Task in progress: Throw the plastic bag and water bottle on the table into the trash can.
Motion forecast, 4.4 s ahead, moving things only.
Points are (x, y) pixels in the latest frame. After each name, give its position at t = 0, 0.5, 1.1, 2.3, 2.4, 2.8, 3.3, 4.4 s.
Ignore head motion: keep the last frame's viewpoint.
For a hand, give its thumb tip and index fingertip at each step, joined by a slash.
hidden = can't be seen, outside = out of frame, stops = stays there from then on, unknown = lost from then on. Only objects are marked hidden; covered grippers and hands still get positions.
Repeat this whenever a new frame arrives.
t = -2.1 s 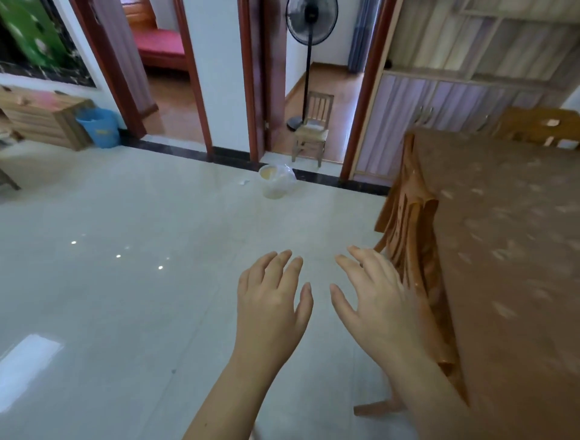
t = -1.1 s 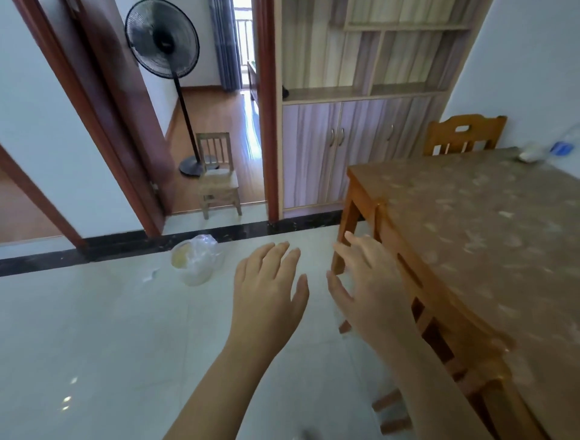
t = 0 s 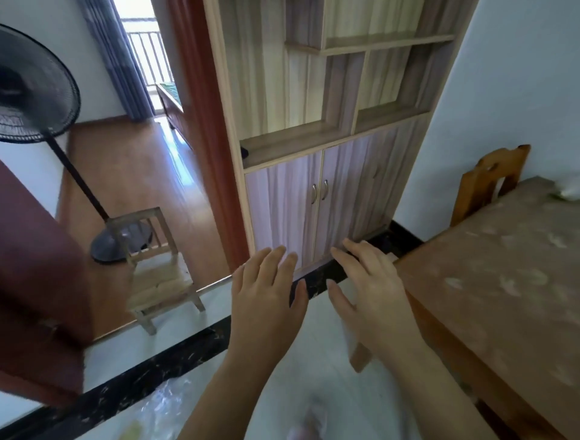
left hand: (300, 279)/(290, 257) (357, 158)/(354, 150) (391, 118)/(394, 114) (530, 118)/(538, 119) (541, 118)/(550, 119) (576, 131)/outside outside (578, 192)/outside
right hand: (333, 276)/(337, 252) (375, 169)/(381, 154) (403, 120)/(415, 115) (542, 131)/(562, 122) (554, 131)/(574, 123) outside outside outside

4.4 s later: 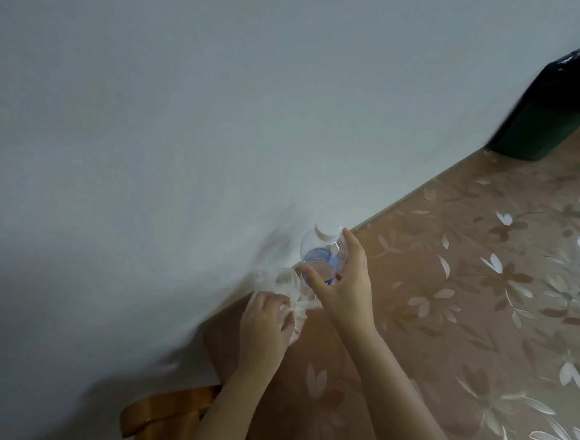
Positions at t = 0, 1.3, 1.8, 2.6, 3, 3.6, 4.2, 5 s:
knotted translucent plastic bag: (283, 301) (291, 407) outside hidden hidden hidden hidden hidden
clear water bottle with blue label: (324, 258) (397, 380) outside hidden hidden hidden hidden hidden
left hand: (294, 318)/(291, 304) (291, 421)/(282, 434) outside unknown
right hand: (300, 265)/(342, 225) (366, 420)/(448, 342) outside unknown

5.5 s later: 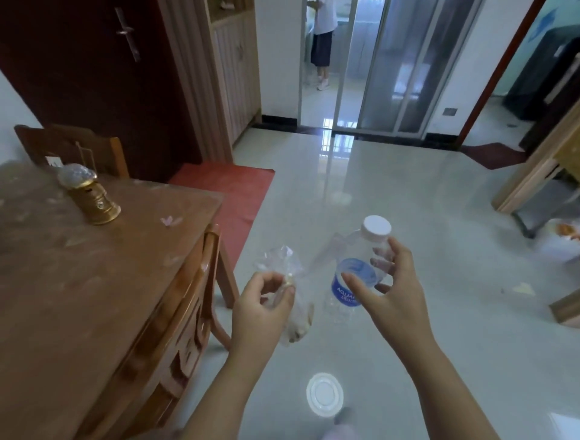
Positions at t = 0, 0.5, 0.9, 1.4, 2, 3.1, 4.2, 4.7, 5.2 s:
knotted translucent plastic bag: (289, 297) (286, 159) (258, 132) (209, 95) (165, 75) (26, 85) outside outside outside
clear water bottle with blue label: (357, 273) (324, 139) (285, 109) (228, 78) (176, 55) (28, 63) outside outside outside
left hand: (294, 287)/(291, 283) (287, 154)/(286, 144) (256, 126)/(255, 118) (207, 90)/(206, 81) (162, 68)/(161, 62) (20, 77)/(16, 69) outside outside outside
right hand: (342, 276)/(379, 233) (316, 140)/(332, 116) (279, 111)/(288, 92) (224, 79)/(227, 64) (174, 59)/(170, 41) (28, 65)/(9, 51) outside outside outside

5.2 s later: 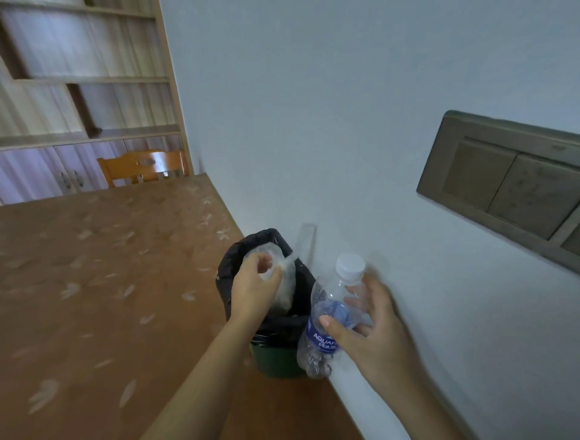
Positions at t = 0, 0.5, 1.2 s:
knotted translucent plastic bag: (277, 277) (259, 292) (259, 292)
clear water bottle with blue label: (331, 318) (316, 290) (268, 270)
left hand: (278, 264)/(273, 258) (246, 316)/(238, 302) (214, 374)/(203, 354)
right hand: (321, 327)/(354, 265) (317, 293)/(342, 237) (260, 286)/(276, 249)

